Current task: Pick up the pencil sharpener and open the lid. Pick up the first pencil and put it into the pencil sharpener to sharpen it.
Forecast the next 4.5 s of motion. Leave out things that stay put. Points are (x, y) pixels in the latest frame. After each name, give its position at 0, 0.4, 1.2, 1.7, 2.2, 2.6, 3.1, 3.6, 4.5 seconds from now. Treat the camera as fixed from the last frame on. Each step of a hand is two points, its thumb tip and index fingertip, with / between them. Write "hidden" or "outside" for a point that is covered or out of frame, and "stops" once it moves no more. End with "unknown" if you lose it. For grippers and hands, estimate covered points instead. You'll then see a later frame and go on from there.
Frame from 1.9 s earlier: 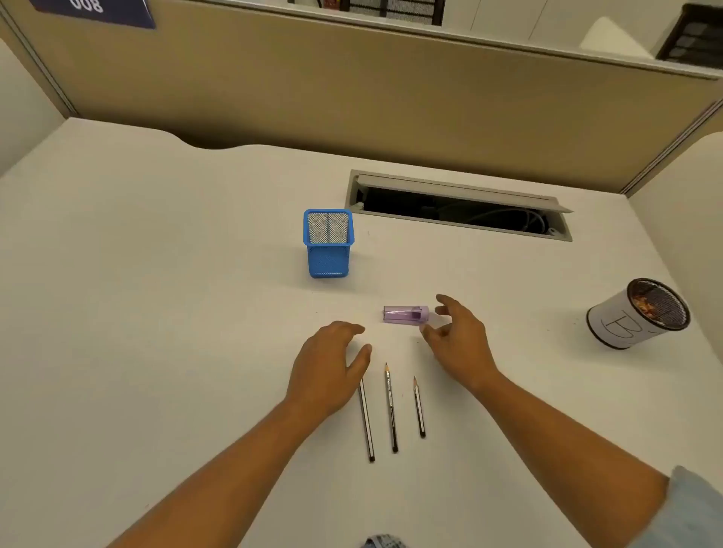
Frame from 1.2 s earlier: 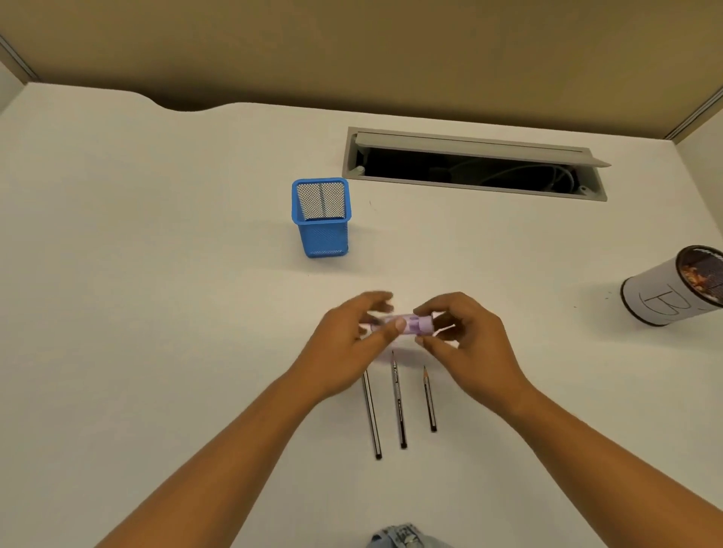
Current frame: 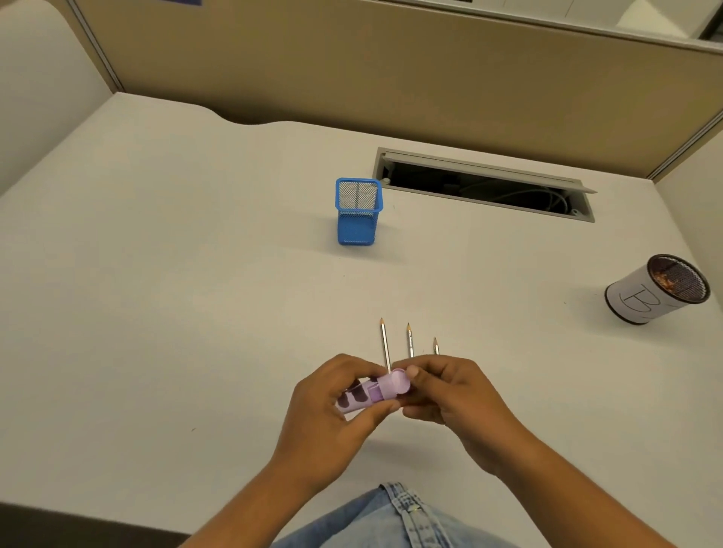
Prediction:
purple pencil sharpener: (372, 392) (343, 399) (325, 375) (385, 381) (408, 388) (411, 414) (429, 418) (410, 415) (414, 342)
long striped pencil: (386, 353) (387, 363) (433, 356) (454, 372) (489, 377) (500, 422) (502, 411) (508, 415) (494, 334)
left hand: (401, 401)/(389, 376) (372, 406)/(361, 377) (358, 379)/(349, 348) (424, 393)/(415, 359) (459, 403)/(452, 376) (447, 433)/(452, 409) (472, 423)/(461, 433) (454, 431)/(438, 423) (462, 358)/(446, 347)
right hand: (409, 367)/(390, 372) (385, 355)/(399, 347) (430, 359)/(417, 358) (471, 382)/(452, 371) (492, 378)/(527, 389) (494, 436)/(508, 427) (508, 404)/(537, 400) (503, 431)/(510, 416) (502, 332)/(524, 326)

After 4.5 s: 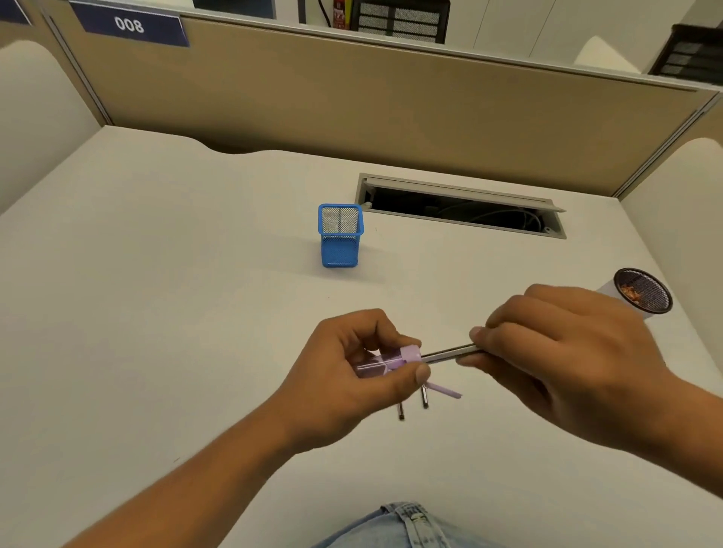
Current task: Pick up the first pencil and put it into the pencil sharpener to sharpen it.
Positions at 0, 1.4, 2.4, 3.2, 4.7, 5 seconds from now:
purple pencil sharpener: (387, 362) (389, 348) (372, 374) (379, 348) (388, 361) (405, 393)
long striped pencil: (463, 351) (456, 339) (473, 392) (458, 354) (464, 349) (468, 352)
left hand: (431, 375)/(416, 365) (431, 360)/(412, 351) (402, 387)/(390, 362) (410, 346)/(411, 333) (436, 370)/(427, 360) (440, 396)/(430, 367)
right hand: (469, 349)/(490, 342) (458, 349)/(482, 345) (450, 374)/(502, 424) (467, 356)/(465, 358) (467, 354)/(475, 353) (452, 371)/(497, 385)

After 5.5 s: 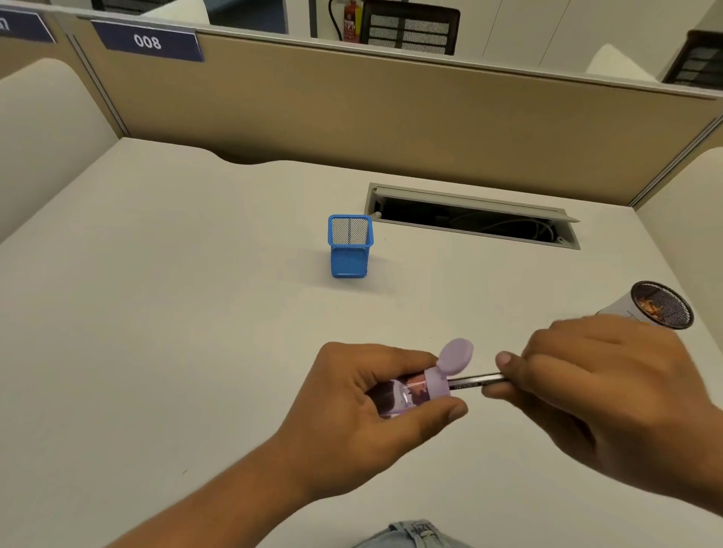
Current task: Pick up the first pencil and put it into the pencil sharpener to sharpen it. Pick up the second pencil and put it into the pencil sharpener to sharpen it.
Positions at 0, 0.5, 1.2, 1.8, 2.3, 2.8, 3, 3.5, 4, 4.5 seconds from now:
purple pencil sharpener: (411, 391) (402, 389) (403, 404) (399, 397) (385, 396) (383, 374) (365, 364) (370, 366) (377, 363) (381, 362)
long striped pencil: (488, 379) (478, 380) (466, 389) (470, 380) (461, 396) (470, 372) (468, 360) (451, 352) stops
left hand: (460, 401)/(451, 388) (449, 400)/(443, 387) (445, 413)/(434, 390) (446, 409)/(437, 393) (426, 407)/(421, 380) (427, 383)/(416, 352) (406, 368)/(405, 339) (414, 374)/(408, 345) (411, 373)/(410, 346) (419, 368)/(410, 347)
right hand: (482, 383)/(512, 394) (479, 385)/(510, 388) (452, 401)/(502, 410) (475, 380)/(502, 379) (467, 386)/(498, 434) (473, 367)/(485, 421) (472, 361)/(463, 399) (445, 363)/(447, 357) (443, 356)/(444, 352) (444, 351)/(456, 352)

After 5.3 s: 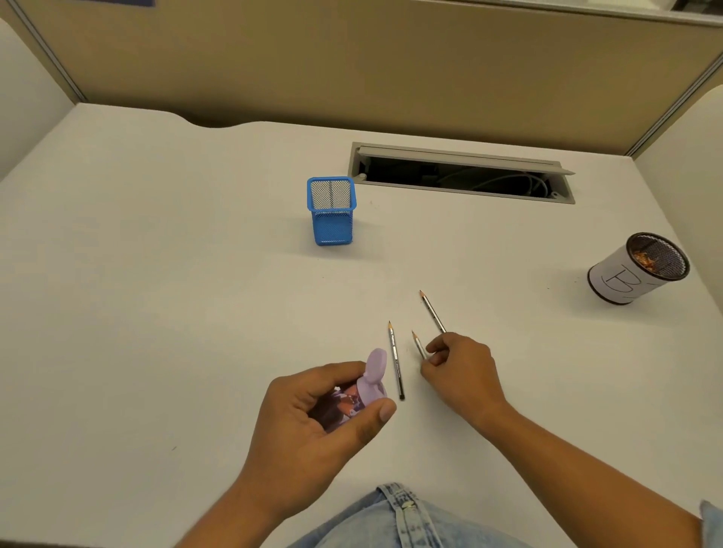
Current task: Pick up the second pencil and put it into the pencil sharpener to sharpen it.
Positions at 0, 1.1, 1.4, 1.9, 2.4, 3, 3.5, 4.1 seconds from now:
purple pencil sharpener: (350, 399) (359, 418) (375, 422) (374, 417) (395, 430) (413, 477) (331, 370) (335, 356)
short striped pencil: (421, 351) (418, 406) (422, 405) (428, 405) (430, 430) (432, 461) (439, 368) (421, 332)
left hand: (397, 411)/(392, 374) (410, 440)/(408, 393) (416, 433)/(411, 394) (425, 433)/(427, 404) (427, 439)/(421, 405) (393, 445)/(401, 425) (372, 371)/(363, 345) (374, 356)/(367, 327)
right hand: (426, 363)/(425, 355) (426, 403)/(411, 387) (418, 391)/(424, 425) (437, 406)/(437, 399) (419, 408)/(446, 442) (420, 441)/(471, 479) (435, 363)/(416, 380) (428, 338)/(423, 334)

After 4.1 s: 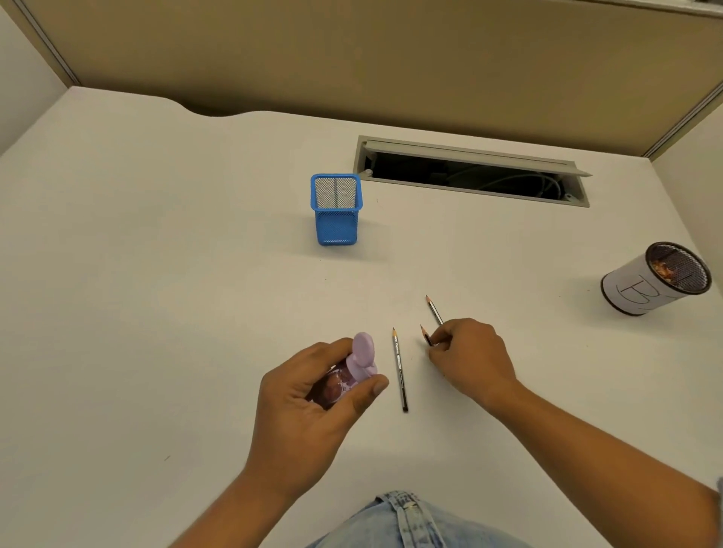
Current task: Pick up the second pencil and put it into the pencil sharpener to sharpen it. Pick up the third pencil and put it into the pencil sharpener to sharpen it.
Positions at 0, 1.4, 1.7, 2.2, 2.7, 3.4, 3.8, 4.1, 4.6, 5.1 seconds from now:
purple pencil sharpener: (341, 379) (335, 364) (339, 383) (363, 441) (382, 491) (420, 509) (341, 428) (342, 433) (354, 408) (362, 401)
medium striped pencil with lettering: (400, 369) (414, 327) (438, 365) (434, 439) hidden hidden (454, 394) (429, 368) (412, 360) (406, 352)
left hand: (384, 380)/(377, 347) (370, 369)/(372, 339) (381, 389)/(380, 354) (417, 463)/(416, 436) (421, 506)/(413, 482) (423, 506)/(418, 469) (382, 433)/(372, 410) (383, 437)/(380, 414) (394, 411)/(393, 390) (401, 405)/(396, 388)
right hand: (436, 348)/(430, 343) (426, 335)/(413, 326) (463, 362)/(439, 359) (454, 420)/(453, 401) (440, 487)/(454, 497) (427, 472)/(488, 535) (451, 379)/(450, 423) (425, 372)/(426, 375) (412, 352)/(410, 354) (401, 348)/(407, 347)

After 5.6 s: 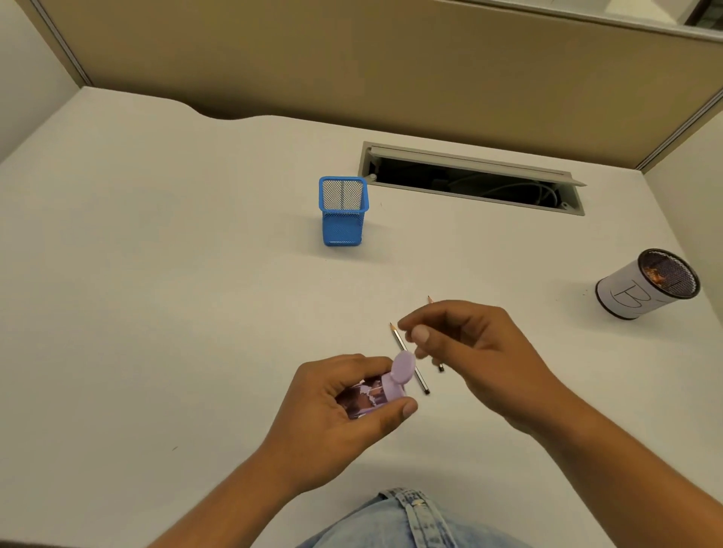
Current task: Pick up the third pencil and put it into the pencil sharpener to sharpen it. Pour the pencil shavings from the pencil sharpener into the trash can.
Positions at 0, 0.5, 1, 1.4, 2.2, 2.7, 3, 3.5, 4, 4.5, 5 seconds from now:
purple pencil sharpener: (372, 394) (367, 420) (327, 418) (311, 414) (486, 378) (637, 347) (650, 317) (667, 280) (679, 253) stops
left hand: (414, 400)/(412, 382) (416, 438)/(415, 399) (372, 435)/(369, 399) (359, 441)/(352, 403) (530, 400)/(514, 348) (655, 384)/(658, 299) (674, 313)/(694, 320) (663, 254)/(665, 257) (677, 261)/(685, 242) (688, 257)/(691, 240) (675, 264)/(694, 252)
right hand: (411, 330)/(400, 328) (413, 382)/(403, 371) (358, 419)/(361, 393) (337, 412)/(346, 417) (512, 343)/(496, 351) (663, 298)/(643, 331) (720, 270)/(712, 302) (712, 235)/outside (707, 227)/(693, 242) (716, 249)/(707, 251) (702, 262)/(691, 255)

